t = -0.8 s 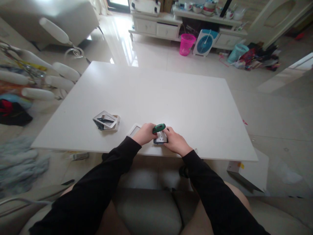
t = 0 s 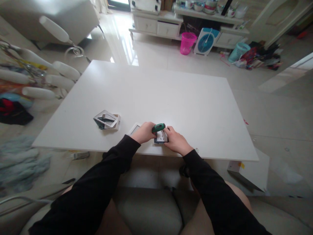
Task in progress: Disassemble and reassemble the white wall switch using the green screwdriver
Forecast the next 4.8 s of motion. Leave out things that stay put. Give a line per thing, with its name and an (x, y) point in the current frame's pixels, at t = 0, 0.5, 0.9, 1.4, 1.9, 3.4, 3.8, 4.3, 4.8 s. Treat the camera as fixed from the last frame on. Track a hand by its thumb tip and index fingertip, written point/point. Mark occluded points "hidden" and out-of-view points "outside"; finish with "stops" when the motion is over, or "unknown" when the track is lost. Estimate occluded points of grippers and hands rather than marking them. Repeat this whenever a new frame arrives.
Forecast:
green screwdriver: (158, 128) (158, 128) (158, 127) (142, 114) (157, 127) (156, 127) (147, 115) stops
left hand: (154, 136)/(155, 136) (156, 134)/(155, 136) (155, 134)/(154, 135) (154, 112)/(146, 116) (157, 132)/(154, 134) (154, 134)/(153, 137) (158, 119)/(150, 121) (159, 116)/(150, 122) (162, 116)/(152, 123)

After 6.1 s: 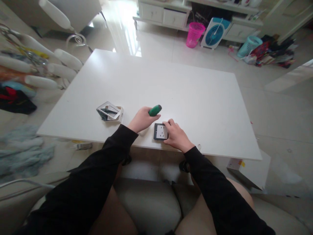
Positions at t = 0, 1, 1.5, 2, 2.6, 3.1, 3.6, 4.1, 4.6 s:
green screwdriver: (154, 112) (143, 117) (141, 121) (146, 114) (157, 118) (158, 121) (158, 120) (158, 120) (153, 110)
white socket cover frame: (143, 132) (143, 132) (143, 129) (153, 120) (165, 126) (163, 128) stops
left hand: (160, 116)/(151, 119) (143, 124)/(140, 120) (139, 128)/(137, 124) (146, 121)/(144, 122) (160, 125)/(156, 126) (160, 131)/(157, 124) (160, 127)/(157, 125) (160, 127)/(158, 125) (158, 114)/(155, 116)
right hand: (166, 139)/(162, 125) (166, 136)/(166, 123) (164, 137)/(166, 121) (165, 127)/(165, 120) (167, 133)/(166, 120) (169, 135)/(165, 121) (168, 138)/(165, 127) (168, 140)/(164, 124) (162, 139)/(155, 134)

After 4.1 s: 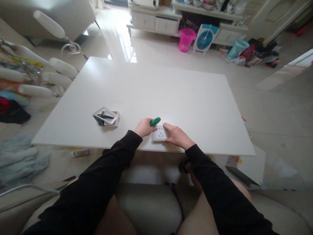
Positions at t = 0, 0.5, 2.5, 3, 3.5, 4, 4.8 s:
green screwdriver: (154, 122) (149, 113) (143, 108) (150, 116) (152, 115) (146, 112) (151, 118)
white wall socket: (159, 134) (159, 132) (205, 108) stops
white socket cover frame: (159, 133) (159, 131) (206, 106) stops
white switch back box: (109, 120) (109, 120) hidden (167, 130) (159, 130) stops
white switch cover frame: (105, 116) (105, 116) hidden (163, 127) (161, 124) (175, 113) (174, 129)
dark switch module: (102, 118) (102, 118) hidden (162, 125) (159, 122) stops
left hand: (157, 129)/(154, 128) (154, 117)/(151, 119) (148, 111)/(144, 116) (153, 125)/(150, 123) (154, 124)/(152, 121) (153, 120)/(151, 116) (152, 124)/(152, 124)
right hand: (165, 141)/(160, 126) (159, 141)/(152, 136) unknown

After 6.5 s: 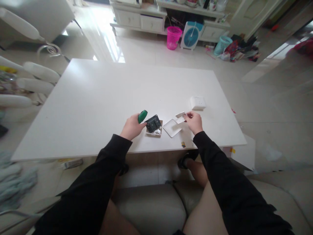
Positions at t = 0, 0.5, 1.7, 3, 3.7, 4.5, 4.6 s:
white switch back box: (154, 130) (154, 130) (154, 128) (154, 122) (160, 123) (167, 120) (167, 119)
dark switch module: (153, 123) (154, 123) (189, 122) (182, 123) stops
left hand: (146, 123)/(143, 122) (146, 121)/(144, 122) (147, 120)/(146, 120) (147, 125)/(144, 125) (152, 118)/(147, 119) (149, 117)/(146, 117) (149, 117)/(146, 117)
right hand: (183, 115)/(184, 116) (180, 119)/(181, 116) (190, 120)/(193, 117) (156, 133)/(158, 115) (166, 120)/(166, 120) (175, 124)/(173, 120) (175, 124)/(174, 119)

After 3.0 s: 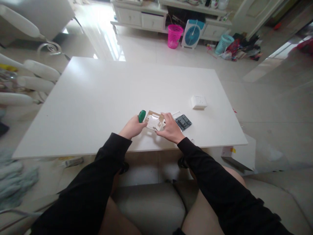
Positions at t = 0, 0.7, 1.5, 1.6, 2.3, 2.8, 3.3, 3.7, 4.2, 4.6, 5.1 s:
green screwdriver: (141, 117) (141, 114) (141, 112) (141, 112) (143, 113) (144, 114) (144, 114) (144, 114) (144, 115) (146, 116) (148, 120)
white switch back box: (155, 121) (161, 122) (167, 119) (168, 119) (161, 123) (158, 127) (157, 128) (157, 129) (156, 128) (158, 124) (152, 133)
left hand: (148, 124)/(144, 124) (152, 117)/(148, 118) (149, 116)/(146, 116) (149, 116)/(146, 116) (152, 116)/(148, 117) (151, 120)/(148, 119) (150, 120)/(148, 120) (149, 120)/(148, 121) (151, 120)/(149, 119) (148, 124)/(148, 121) (144, 125)/(145, 125)
right hand: (157, 132)/(158, 114) (166, 119)/(166, 119) (175, 124)/(174, 119) (176, 123)/(174, 118) (166, 119)/(167, 118) (163, 122)/(164, 123) (164, 123)/(166, 125) (163, 125)/(164, 124) (163, 125)/(164, 123) (163, 126)/(167, 122) (161, 129)/(162, 129)

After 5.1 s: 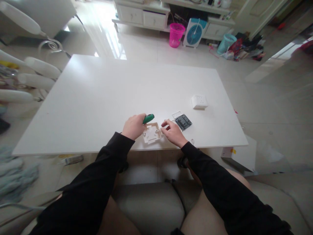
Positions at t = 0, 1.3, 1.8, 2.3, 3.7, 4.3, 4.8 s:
green screwdriver: (148, 119) (139, 117) (137, 119) (138, 119) hidden hidden hidden
white switch back box: (152, 133) (151, 131) (152, 132) (151, 131) (153, 123) stops
left hand: (144, 125)/(145, 124) (139, 122)/(135, 120) (138, 125)/(135, 120) (138, 124)/(136, 119) (145, 117)/(146, 116) stops
right hand: (161, 129)/(162, 128) (158, 138)/(158, 138) (159, 138)/(158, 138) (160, 139)/(158, 138) (159, 133)/(157, 135) stops

